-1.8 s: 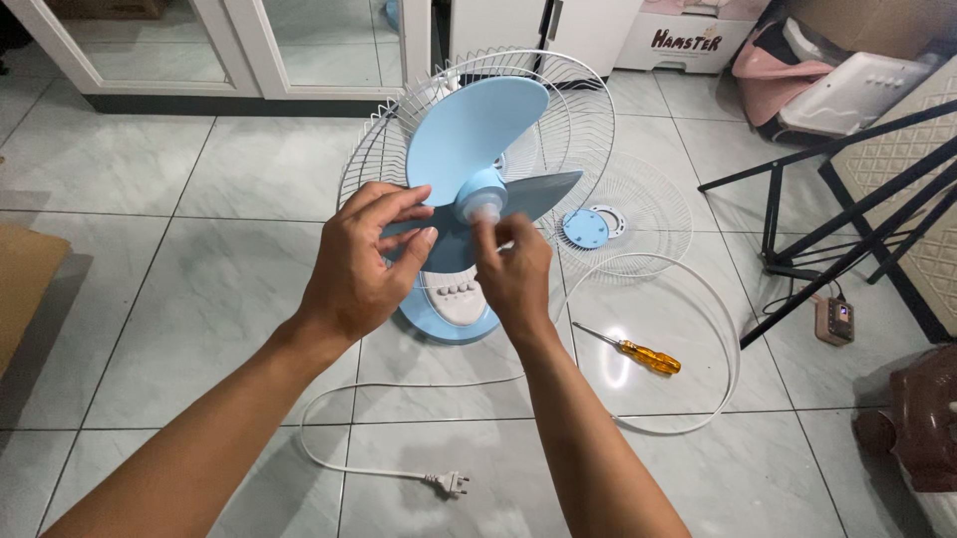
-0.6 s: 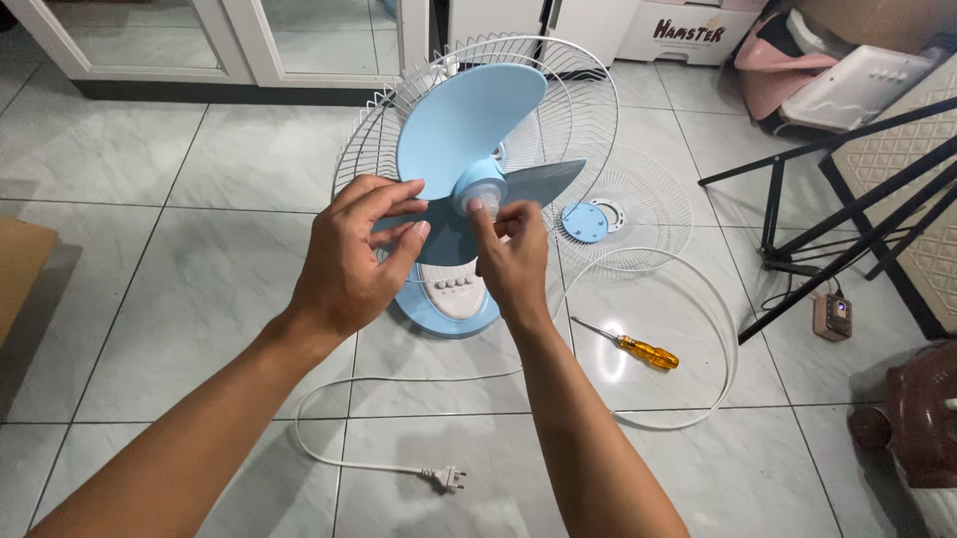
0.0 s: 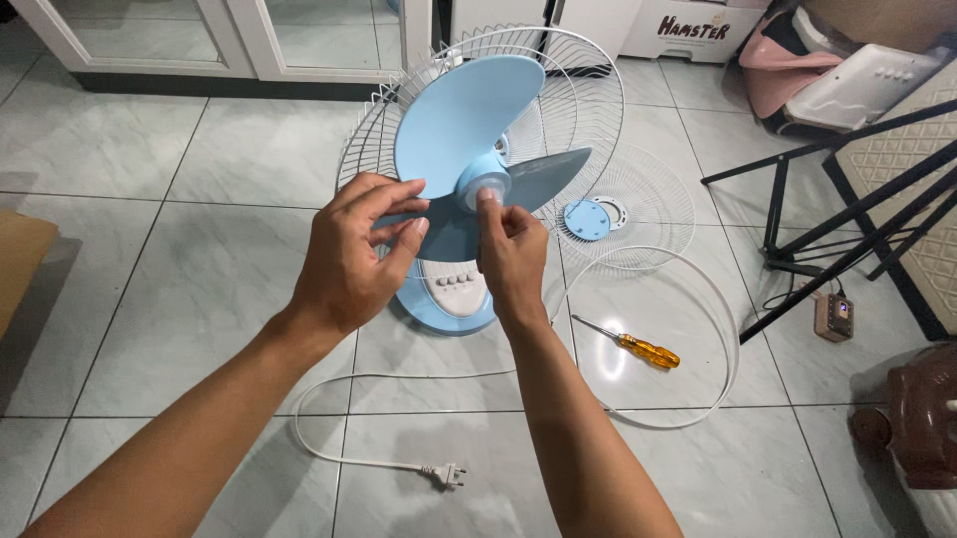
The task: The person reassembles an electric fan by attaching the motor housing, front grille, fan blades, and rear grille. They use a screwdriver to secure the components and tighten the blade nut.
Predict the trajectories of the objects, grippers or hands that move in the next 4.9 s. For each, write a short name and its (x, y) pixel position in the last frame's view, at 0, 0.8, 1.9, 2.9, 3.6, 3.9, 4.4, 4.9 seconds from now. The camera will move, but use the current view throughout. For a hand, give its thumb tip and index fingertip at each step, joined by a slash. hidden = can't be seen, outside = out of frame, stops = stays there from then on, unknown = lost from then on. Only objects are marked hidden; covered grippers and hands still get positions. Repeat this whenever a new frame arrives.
translucent white blade nut: (486, 194) (486, 198) (509, 201) stops
orange-handled screwdriver: (630, 342) (630, 342) (632, 338) (653, 333) (696, 291) (687, 293) (688, 297) (688, 307)
white plastic grille ring: (650, 336) (650, 336) (654, 339) (649, 330) (642, 374) (637, 361) (633, 366) (633, 379)
left hand: (418, 225)/(424, 186) (413, 228)/(419, 194) (547, 343)/(544, 337) (560, 320)/(558, 313) (567, 294)/(565, 291) (575, 297)/(573, 293) (573, 301)/(569, 298) (571, 304)/(569, 300)
right hand: (494, 190)/(477, 230) (473, 204)/(499, 226) (623, 348)/(623, 333) (655, 353)/(641, 330) (699, 307)/(671, 290) (688, 307)/(658, 292) (692, 312)/(655, 296) (686, 316)/(662, 303)

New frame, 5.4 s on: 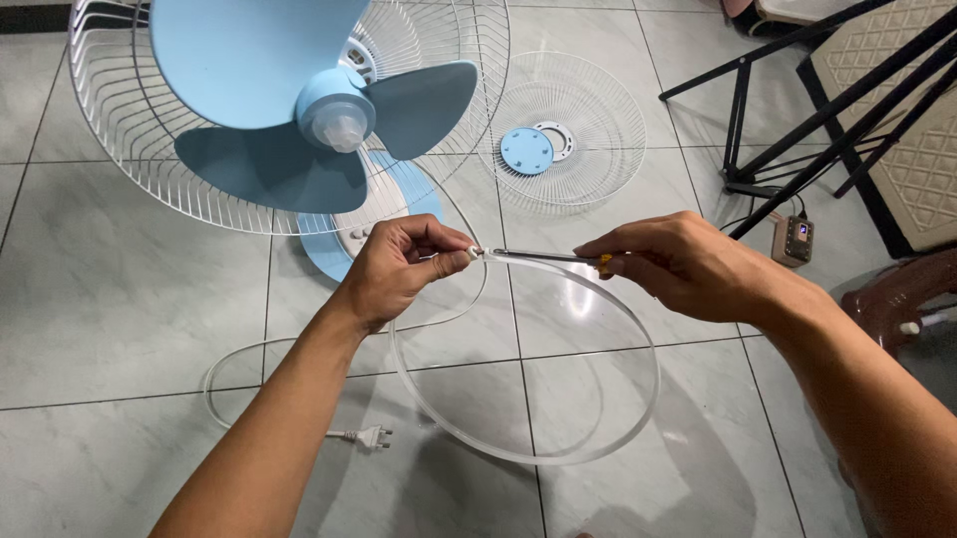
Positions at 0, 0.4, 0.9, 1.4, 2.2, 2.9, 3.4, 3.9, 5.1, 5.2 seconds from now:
orange-handled screwdriver: (595, 262) (593, 263) (599, 231) (640, 196) (615, 207) (611, 195) (611, 201) (577, 220) (533, 257) (531, 259)
white plastic grille ring: (525, 357) (525, 359) (517, 338) (518, 332) (532, 328) (521, 326) (526, 335) (510, 338) (498, 378) (502, 375)
left hand: (466, 260)/(467, 254) (468, 263)/(469, 256) (463, 259)/(462, 254) (473, 254)/(472, 247) (481, 258)/(481, 253) (475, 257)/(474, 256) (477, 261)/(477, 259) (449, 257)/(444, 259) (462, 285)/(459, 272) (467, 289)/(466, 277)
right hand: (606, 268)/(581, 250) (612, 270)/(575, 253) (642, 255)/(619, 219) (696, 174)/(715, 136) (663, 187)/(695, 152) (723, 160)/(714, 134) (723, 143)/(707, 123) (632, 191)/(612, 184) (511, 284)/(502, 274) (502, 284)/(497, 275)

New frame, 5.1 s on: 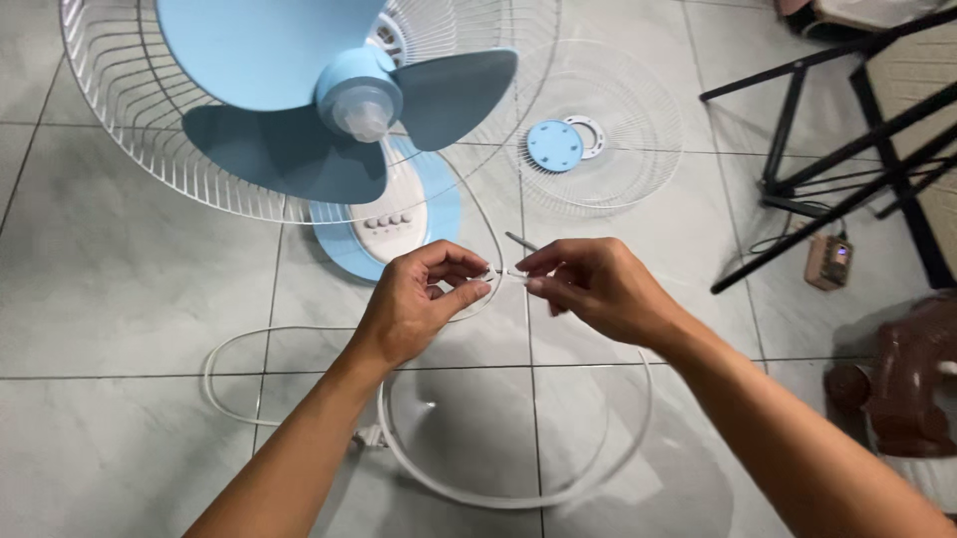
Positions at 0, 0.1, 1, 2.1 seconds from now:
orange-handled screwdriver: (562, 262) (561, 265) (575, 284) (572, 281)
white plastic grille ring: (516, 389) (522, 388) (530, 415) (523, 441)
left hand: (485, 288)/(483, 272) (491, 293)/(490, 279) (526, 320)/(522, 293) (532, 333)/(519, 324)
right hand: (536, 289)/(527, 277) (529, 290)/(523, 279) (555, 308)/(543, 295) (551, 320)/(544, 329)

